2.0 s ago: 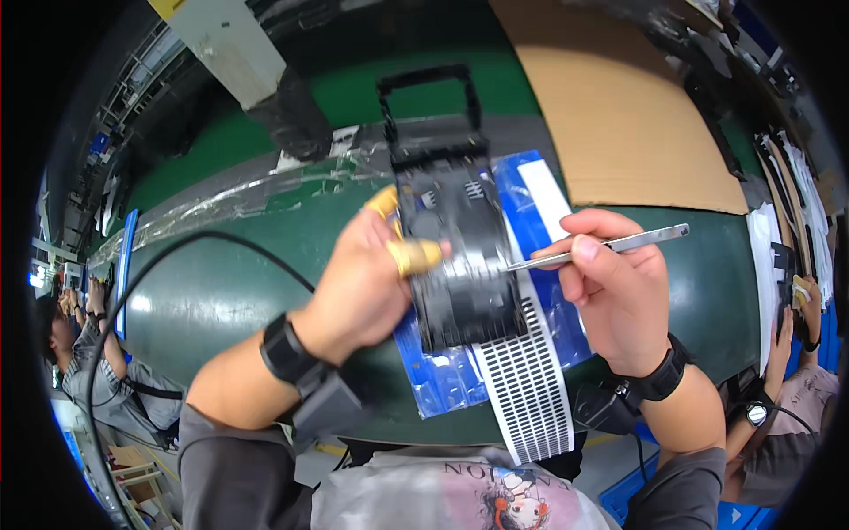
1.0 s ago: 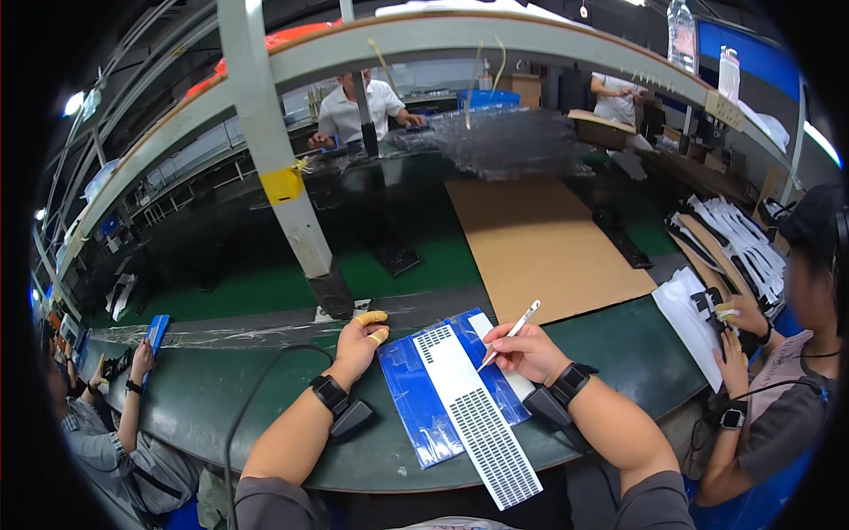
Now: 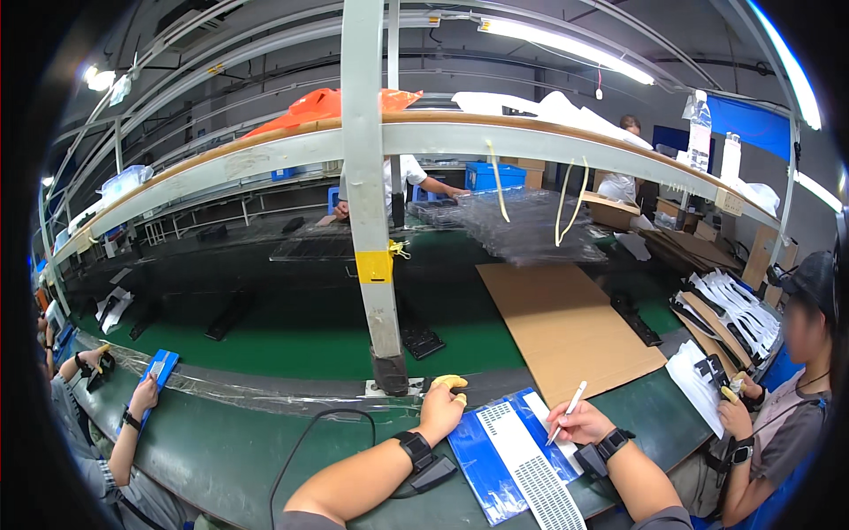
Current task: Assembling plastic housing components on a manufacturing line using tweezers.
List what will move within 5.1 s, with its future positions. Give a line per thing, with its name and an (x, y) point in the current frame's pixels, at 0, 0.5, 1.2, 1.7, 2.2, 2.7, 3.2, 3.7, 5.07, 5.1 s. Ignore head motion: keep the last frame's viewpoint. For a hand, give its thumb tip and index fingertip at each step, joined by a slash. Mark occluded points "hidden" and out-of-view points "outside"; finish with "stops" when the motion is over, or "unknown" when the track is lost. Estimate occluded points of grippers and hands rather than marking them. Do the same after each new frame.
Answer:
metal tweezers: (566, 413) (569, 414) (586, 402) (594, 389) hidden hidden hidden hidden (528, 404) (529, 404)
black plastic housing: hidden hidden (777, 327) (777, 327) (777, 327) (610, 333) (615, 345) (632, 329) (455, 418) (456, 418)
left hand: (461, 396)/(464, 384) (461, 400)/(466, 391) (456, 386)/(461, 387) (461, 397)/(467, 396) (459, 396)/(464, 395) (460, 396)/(466, 394) (442, 387)/(446, 380) (468, 445)/(445, 410) (444, 429)/(438, 408) (446, 430)/(441, 409)
right hand: (561, 420)/(550, 419) (563, 422)/(554, 422) (583, 404)/(573, 402) (586, 396)/(578, 394) (632, 349)/(631, 358) (624, 360)/(623, 347) (632, 379)/(636, 366) (637, 362)/(649, 361) (513, 408)/(514, 411) (515, 408)/(515, 410)

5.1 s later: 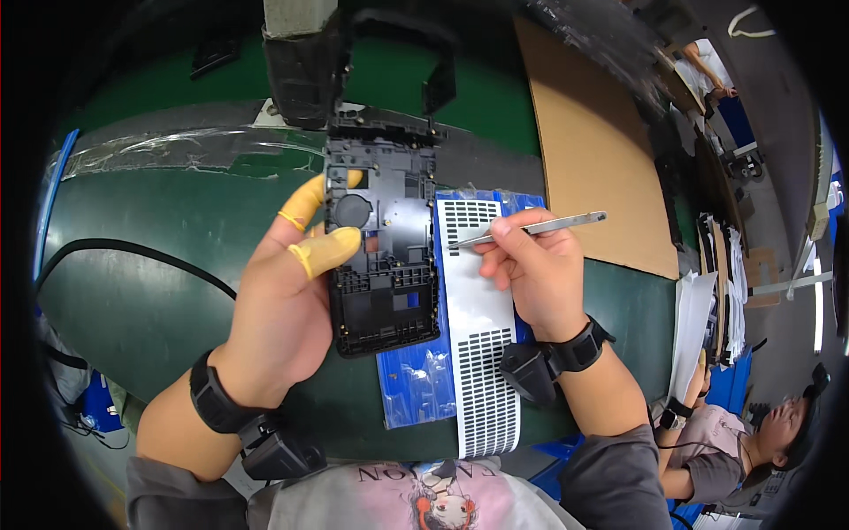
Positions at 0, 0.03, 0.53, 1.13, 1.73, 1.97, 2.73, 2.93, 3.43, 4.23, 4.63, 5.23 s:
metal tweezers: (528, 231) (531, 233) (534, 232) (512, 303) (512, 300) (512, 299) (552, 242) (545, 235) (535, 229) (525, 286) stops
black plastic housing: (385, 205) (388, 208) (385, 214) (404, 231) (405, 235) (404, 234) (387, 214) (387, 235) (431, 250) (432, 261) stops
left hand: (348, 233)/(357, 175) (352, 235)/(361, 178) (357, 229)/(365, 178) (387, 258)/(396, 195) (391, 262)/(404, 195) (393, 264)/(405, 194) (389, 295)/(377, 155) (344, 257)/(347, 133) (347, 241)/(366, 149) (403, 354)/(416, 209) (410, 355)/(416, 211) (410, 355)/(417, 212)
right hand: (500, 226)/(497, 231) (503, 226)/(501, 229) (503, 227)/(507, 218) (487, 307)/(490, 273) (492, 295)/(491, 265) (489, 294)/(490, 265) (533, 227)/(528, 215) (521, 224)/(518, 209) (504, 223)/(505, 208) (506, 281)/(506, 249) (502, 283)/(502, 251) (499, 275)/(495, 247)

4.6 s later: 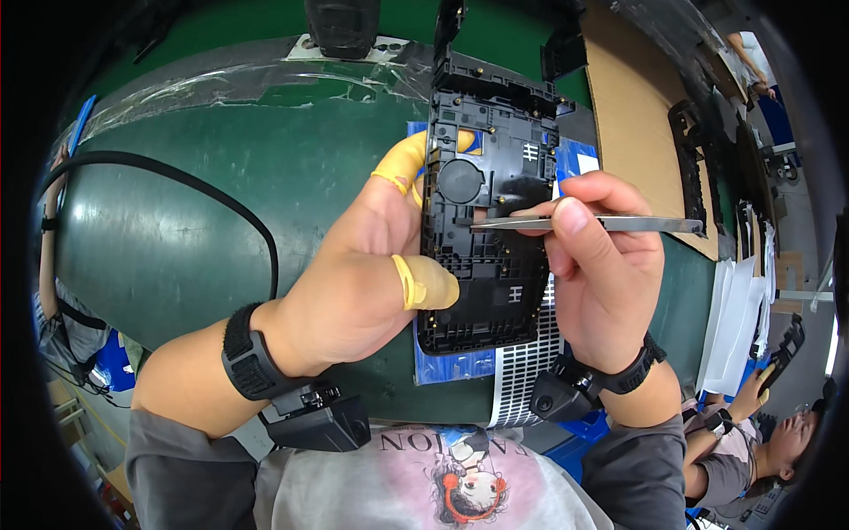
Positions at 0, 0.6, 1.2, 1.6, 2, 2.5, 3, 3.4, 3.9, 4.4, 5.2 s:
metal tweezers: (586, 224) (583, 221) (577, 215) (576, 215) (585, 215) (621, 196) (677, 233) (712, 277) (675, 240) (656, 205) (649, 213)
black plastic housing: (494, 172) (495, 174) (492, 173) (494, 172) (491, 174) (483, 162) (549, 10) stops
black plastic housing: (690, 168) (690, 168) (690, 168) (690, 168) (690, 168) (690, 168) (690, 168) (690, 168) (734, 112) hidden (654, 398)
left hand: (456, 293)/(469, 136) (456, 294)/(469, 136) (455, 297)/(472, 135) (456, 300)/(475, 137) (483, 253)/(475, 144) (461, 205)/(471, 134) outside (650, 132)/(624, 112) (637, 7)/(629, 6) unknown
right hand: (566, 216)/(565, 184) (562, 209)/(556, 181) (560, 202)/(556, 174) (561, 203)/(555, 176) (548, 206)/(546, 179) (612, 178)/(598, 163) (672, 216)/(666, 216) (703, 292)/(699, 278) (669, 243)/(657, 234) (652, 199)/(641, 193) (645, 207)/(630, 206)

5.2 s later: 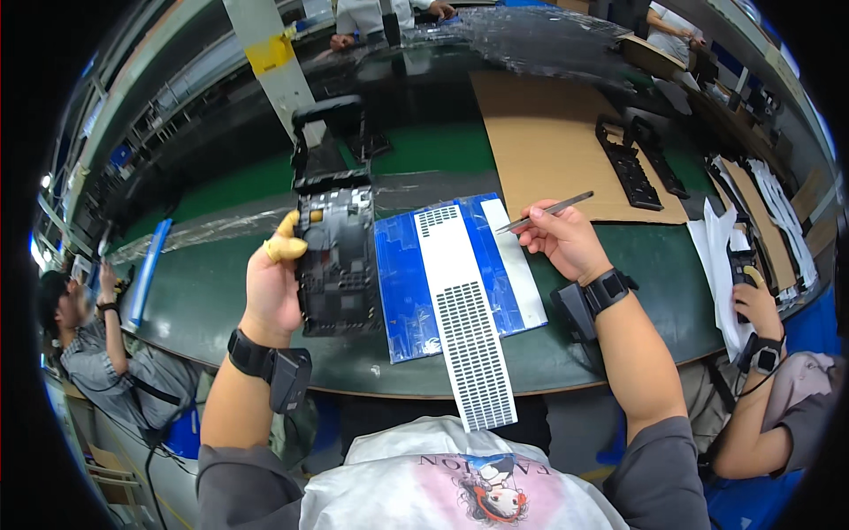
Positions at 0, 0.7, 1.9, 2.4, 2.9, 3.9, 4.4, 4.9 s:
metal tweezers: (544, 212) (480, 210) (478, 210) (447, 258) (446, 260) (445, 262) (452, 255) (481, 206)
black plastic housing: (336, 228) (335, 198) (340, 211) (370, 227) (369, 229) (365, 230) (380, 231) (333, 202)
left hand: (303, 248)/(323, 210) (339, 218)/(353, 199) (350, 217)/(367, 201) (366, 232)/(391, 216) (367, 235)/(389, 215) (363, 235)/(387, 217) (391, 291)/(382, 217) (328, 215)/(351, 196)
right hand: (536, 210)/(527, 215) (462, 214)/(462, 212) (465, 210)/(464, 203) (436, 262)/(440, 249) (434, 266)/(436, 251) (433, 268)/(436, 253) (444, 252)/(444, 241) (464, 207)/(463, 204)

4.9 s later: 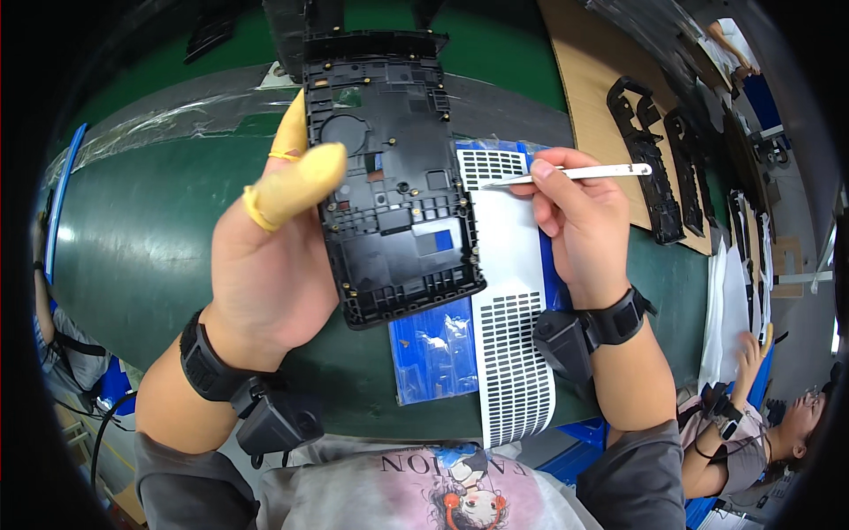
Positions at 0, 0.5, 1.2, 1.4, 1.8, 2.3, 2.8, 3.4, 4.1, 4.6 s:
metal tweezers: (568, 175) (559, 174) (564, 259) (561, 258) (557, 257) (552, 255) (671, 225) (639, 231) (637, 237) (618, 211)
black plastic housing: (385, 139) (373, 142) (471, 219) (472, 216) (473, 217) (475, 218) (443, 202) (375, 71) (384, 7) (384, 7)
black plastic housing: (645, 159) (645, 159) (645, 159) (645, 159) (645, 159) (645, 159) (645, 159) (645, 159) (626, 141) (429, 91)
left hand: (306, 136)/(355, 91) (296, 118)/(359, 99) (414, 208)/(452, 179) (410, 207)/(451, 174) (411, 209)/(451, 177) (416, 210)/(456, 182) (422, 260)/(439, 168) (420, 66)/(428, 44) (623, 117)/(613, 117) (322, 38)/(374, 70)
right hand: (542, 166)/(537, 157) (531, 167)/(527, 156) (538, 256)/(537, 229) (535, 253)/(537, 225) (532, 249)/(531, 224) (529, 249)/(527, 225) (672, 212)/(665, 186) (620, 225)/(618, 217) (617, 244)/(612, 238) (592, 204)/(588, 202)

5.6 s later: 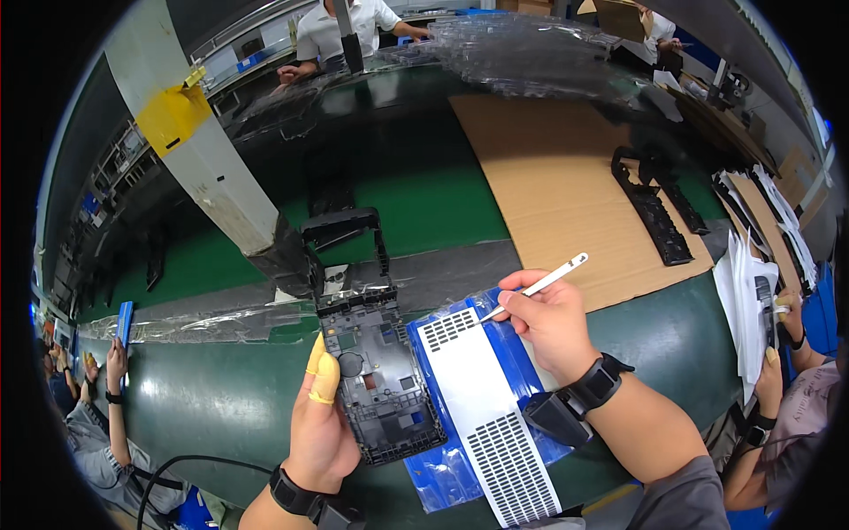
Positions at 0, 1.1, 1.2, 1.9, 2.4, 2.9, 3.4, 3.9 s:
metal tweezers: (533, 289) (501, 401) (501, 401) (521, 363) (522, 293) (522, 289) (538, 321) (503, 395)
black plastic housing: (370, 347) (393, 363) (394, 363) (392, 360) (365, 348) (366, 346) (380, 358) (416, 387)
left hand: (328, 355)/(344, 322) (362, 387)/(378, 339) (365, 387)/(378, 339) (414, 446)/(359, 340) (313, 370)/(341, 321) (320, 357)/(345, 319) (343, 364)/(364, 322) (374, 391)/(406, 342)
right hand: (505, 294)/(503, 285) (477, 415)/(472, 392) (476, 415)/(472, 392) (495, 368)/(489, 351) (495, 300)/(491, 293) (492, 296)/(490, 287) (517, 325)/(509, 309) (478, 402)/(476, 381)

